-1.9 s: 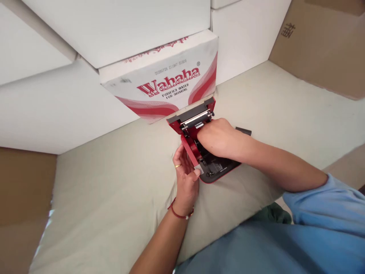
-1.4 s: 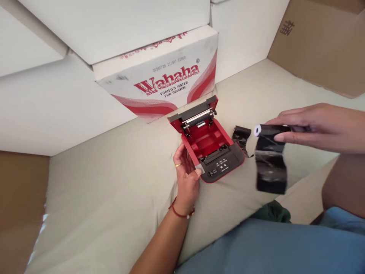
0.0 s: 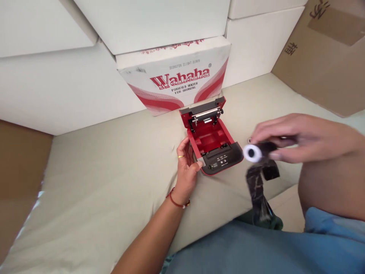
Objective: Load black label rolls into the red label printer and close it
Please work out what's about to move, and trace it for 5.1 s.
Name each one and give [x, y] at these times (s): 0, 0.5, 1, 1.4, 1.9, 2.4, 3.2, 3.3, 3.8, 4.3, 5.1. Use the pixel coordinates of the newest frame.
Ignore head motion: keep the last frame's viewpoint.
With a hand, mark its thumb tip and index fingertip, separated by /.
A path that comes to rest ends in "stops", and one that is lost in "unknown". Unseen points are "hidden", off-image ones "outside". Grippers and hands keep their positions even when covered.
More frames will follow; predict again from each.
black label roll: [258, 155] [207, 141] [207, 141] [227, 155] [227, 155] [227, 155] [227, 155] [227, 155] [227, 155] [227, 155] [221, 138]
left hand: [203, 161]/[190, 139] [204, 161]/[189, 137] [200, 161]/[189, 141] [218, 178]/[228, 167] [214, 174]/[227, 167] [212, 173]/[226, 165] [194, 163]/[197, 145] [195, 160]/[192, 143] [202, 159]/[179, 130] [200, 159]/[186, 134] [201, 159]/[187, 134]
right hand: [249, 160]/[238, 156] [215, 138]/[206, 136] [232, 172]/[220, 171] [239, 174]/[227, 168] [234, 97]/[214, 94] [237, 148]/[226, 143] [223, 163]/[222, 145] [224, 166]/[221, 149] [231, 177]/[223, 170] [216, 133]/[218, 142] [216, 140]/[213, 138]

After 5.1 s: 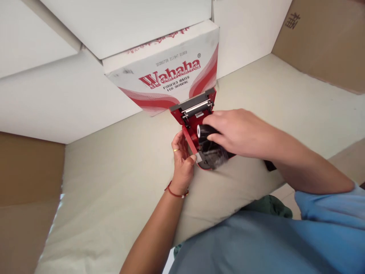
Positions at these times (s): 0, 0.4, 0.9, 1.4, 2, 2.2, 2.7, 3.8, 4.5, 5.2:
red and black label printer: [202, 135] [206, 136] [207, 135] [207, 136] [206, 135] [206, 135] [204, 134] [209, 136] [209, 137] [205, 133]
black label roll: [270, 165] [270, 165] [259, 134] [249, 143] [202, 134] [200, 137] [218, 153] stops
black label roll: [208, 133] [251, 153] [249, 180] stops
left hand: [198, 155]/[183, 131] [197, 156]/[183, 132] [197, 156]/[183, 133] [198, 156]/[183, 133] [198, 156]/[183, 132] [197, 156]/[183, 132] [209, 172]/[204, 155] [213, 168]/[216, 158] [195, 157]/[187, 141] [199, 155]/[179, 130]
right hand: [209, 135]/[207, 134] [249, 153]/[242, 150] [259, 132]/[253, 125] [257, 145]/[250, 129] [208, 129]/[196, 125] [206, 132]/[195, 129] [231, 169]/[216, 161] [236, 138]/[224, 138] [234, 157]/[220, 150] [239, 167]/[228, 164]

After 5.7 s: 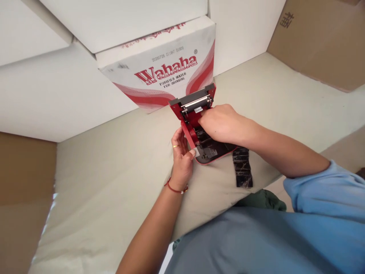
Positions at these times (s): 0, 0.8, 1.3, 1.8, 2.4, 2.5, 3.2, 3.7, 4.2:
red and black label printer: [203, 131] [215, 133] [216, 133] [214, 132] [212, 131] [212, 131] [212, 131] [212, 131] [213, 135]
black label roll: [204, 135] [213, 139] [212, 135] [263, 130] [260, 159] stops
black label roll: [242, 161] [242, 161] [242, 161] [242, 161] [244, 159] [243, 159] [211, 130] [209, 139] [209, 139]
left hand: [196, 151]/[183, 129] [196, 150]/[187, 131] [193, 152]/[186, 131] [221, 171]/[202, 133] [224, 165]/[204, 142] [223, 167]/[202, 141] [200, 168]/[195, 142] [217, 169]/[218, 155] [217, 169]/[220, 158]
right hand: [207, 124]/[206, 130] [213, 125]/[216, 130] [218, 130]/[212, 126] [260, 128]/[258, 122] [241, 143]/[235, 137] [244, 146]/[237, 141] [216, 128]/[208, 123] [212, 116]/[207, 117] [230, 111]/[216, 113]

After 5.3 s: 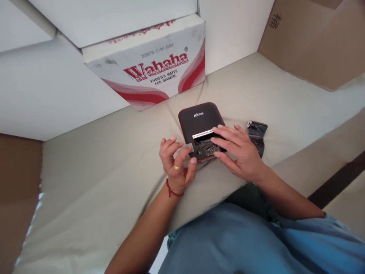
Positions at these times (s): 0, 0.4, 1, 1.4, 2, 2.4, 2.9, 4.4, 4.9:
black label roll: [257, 130] [257, 130] [257, 130] [257, 130] [257, 130] [257, 130] hidden [206, 146] [206, 146]
black label roll: [205, 148] [205, 148] [205, 148] [200, 130] [245, 149] [234, 155] stops
left hand: [193, 158]/[193, 148] [182, 153]/[190, 150] [190, 159]/[182, 142] [207, 160]/[190, 141] [208, 160]/[192, 140] [204, 162]/[191, 140] [203, 163]/[190, 140] [214, 180]/[214, 163] [190, 164]/[183, 139]
right hand: [215, 154]/[208, 143] [222, 158]/[211, 154] [207, 120]/[207, 126] [206, 127]/[203, 127] [244, 139]/[242, 129] [254, 129]/[251, 122] unknown

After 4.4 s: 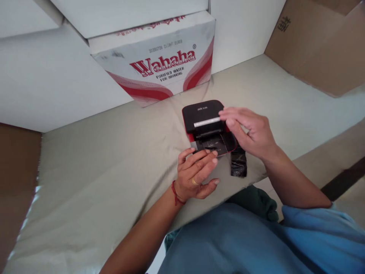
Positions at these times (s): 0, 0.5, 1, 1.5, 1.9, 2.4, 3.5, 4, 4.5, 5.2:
red and black label printer: [208, 129] [206, 130] [211, 130] [191, 117] [183, 116] [183, 115] stops
black label roll: [212, 144] [212, 144] [212, 144] [212, 144] [212, 144] [212, 144] [185, 120] [211, 102] [201, 158] [201, 158]
black label roll: [238, 161] [238, 161] [238, 161] [238, 161] [238, 161] [238, 161] [238, 161] [238, 161] [237, 146] [204, 126]
left hand: [217, 180]/[220, 162] [194, 163]/[189, 136] [178, 138]/[171, 124] [173, 120]/[185, 104] [173, 128]/[166, 109] [173, 128]/[155, 105] [174, 129]/[165, 112] stops
right hand: [227, 122]/[215, 121] [216, 145]/[213, 131] [236, 121]/[224, 116] [203, 99]/[191, 97] [195, 115]/[186, 106] [197, 144]/[191, 132] [186, 112]/[185, 113] [217, 111]/[220, 109] [237, 135]/[238, 136] [212, 127]/[212, 114]

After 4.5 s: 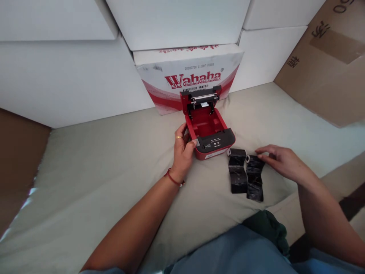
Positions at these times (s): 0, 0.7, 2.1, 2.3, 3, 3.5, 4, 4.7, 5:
black label roll: [255, 164] [246, 144] [205, 128] [215, 139] stops
left hand: [195, 139]/[188, 123] [195, 139]/[187, 123] [210, 157]/[215, 144] [210, 155]/[219, 146] [210, 155]/[221, 147] [202, 153]/[201, 135] [193, 140]/[184, 125] [196, 140]/[180, 118] [195, 142]/[185, 122]
right hand: [256, 153]/[254, 153] [252, 146]/[244, 132] [225, 155]/[216, 152] [229, 138]/[217, 133] [221, 124]/[212, 123] [218, 139]/[211, 126] [217, 141]/[210, 131] [218, 142]/[214, 146] [210, 118]/[210, 125]

